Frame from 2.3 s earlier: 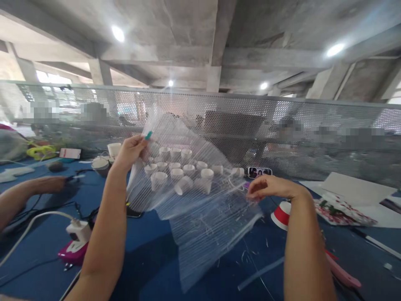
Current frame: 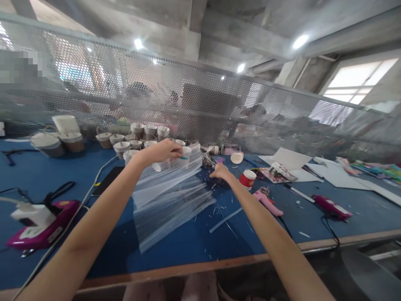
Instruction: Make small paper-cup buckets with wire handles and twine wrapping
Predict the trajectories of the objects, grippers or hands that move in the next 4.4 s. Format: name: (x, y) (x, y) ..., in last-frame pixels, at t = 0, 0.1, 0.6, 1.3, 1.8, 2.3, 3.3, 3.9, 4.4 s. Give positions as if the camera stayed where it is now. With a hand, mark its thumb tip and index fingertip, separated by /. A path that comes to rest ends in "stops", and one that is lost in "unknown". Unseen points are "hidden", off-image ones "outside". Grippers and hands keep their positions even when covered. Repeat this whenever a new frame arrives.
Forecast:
translucent pleated mesh sheet: (170, 194) (171, 194) (169, 196) (164, 188) (168, 190) (170, 194) (172, 178) (199, 172) (201, 173)
large blue-handled scissors: (214, 179) (217, 174) (229, 145) (223, 139) (221, 144) (228, 150) (220, 170) (218, 131) (243, 171)
left hand: (181, 154)/(182, 159) (180, 154)/(181, 159) (179, 154)/(179, 159) (163, 132)/(159, 141) (171, 138)/(174, 140) (179, 144)/(176, 151) (145, 115)/(144, 132) (161, 151)/(165, 154) (177, 177)/(171, 164)
right hand: (210, 173)/(213, 171) (212, 168)/(215, 168) (229, 147)/(228, 144) (220, 139)/(223, 149) (210, 150)/(218, 151) (222, 157)/(226, 155) (204, 174)/(217, 175) (213, 131)/(222, 129) (237, 150)/(234, 170)

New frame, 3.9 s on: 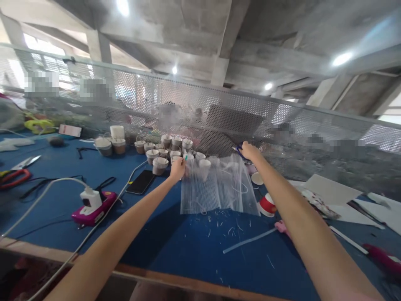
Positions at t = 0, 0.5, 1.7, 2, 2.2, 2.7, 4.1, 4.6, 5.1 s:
large blue-handled scissors: (239, 149) (263, 191) (224, 230) (229, 225) (226, 227) (218, 222) stops
left hand: (184, 160)/(187, 164) (195, 187)/(191, 173) (196, 197)/(192, 194) (196, 187)/(192, 184) (196, 185)/(192, 182) (195, 189)/(194, 185) (193, 200)/(197, 186) stops
right hand: (234, 148)/(243, 146) (258, 170)/(254, 189) (220, 212)/(219, 248) (222, 212)/(224, 238) (219, 212)/(223, 241) (216, 207)/(215, 236) (218, 204)/(213, 234) (217, 204)/(214, 232) (216, 207)/(215, 231)

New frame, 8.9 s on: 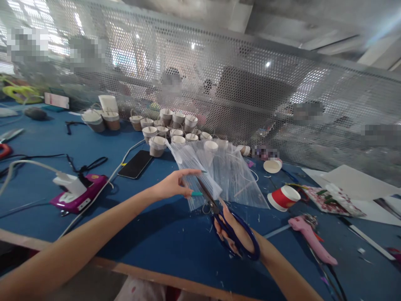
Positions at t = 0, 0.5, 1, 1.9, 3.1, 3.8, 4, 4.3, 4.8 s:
left hand: (195, 194)/(201, 173) (195, 194)/(201, 173) (197, 196)/(203, 174) (197, 200)/(202, 172) (198, 203)/(203, 172) (197, 204)/(201, 168) (198, 196)/(201, 169) (196, 188)/(200, 174) (197, 194)/(202, 175)

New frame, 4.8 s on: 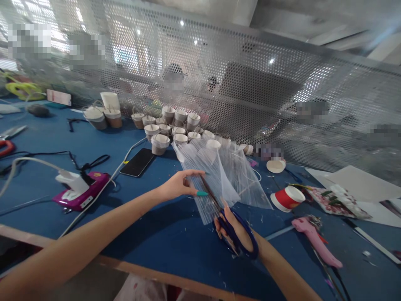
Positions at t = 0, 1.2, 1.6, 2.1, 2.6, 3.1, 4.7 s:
large blue-handled scissors: (224, 218) (224, 216) (224, 218) (222, 211) stops
left hand: (200, 194)/(205, 175) (201, 195)/(205, 170) (201, 199)/(205, 169) (200, 184)/(203, 167) (199, 191)/(203, 168) (200, 193)/(203, 165) (196, 182)/(197, 169)
right hand: (222, 203)/(218, 228) (219, 207)/(221, 228) (223, 204)/(218, 227) (221, 196)/(214, 220) (220, 201)/(216, 224) (221, 200)/(217, 221) (220, 203)/(222, 221)

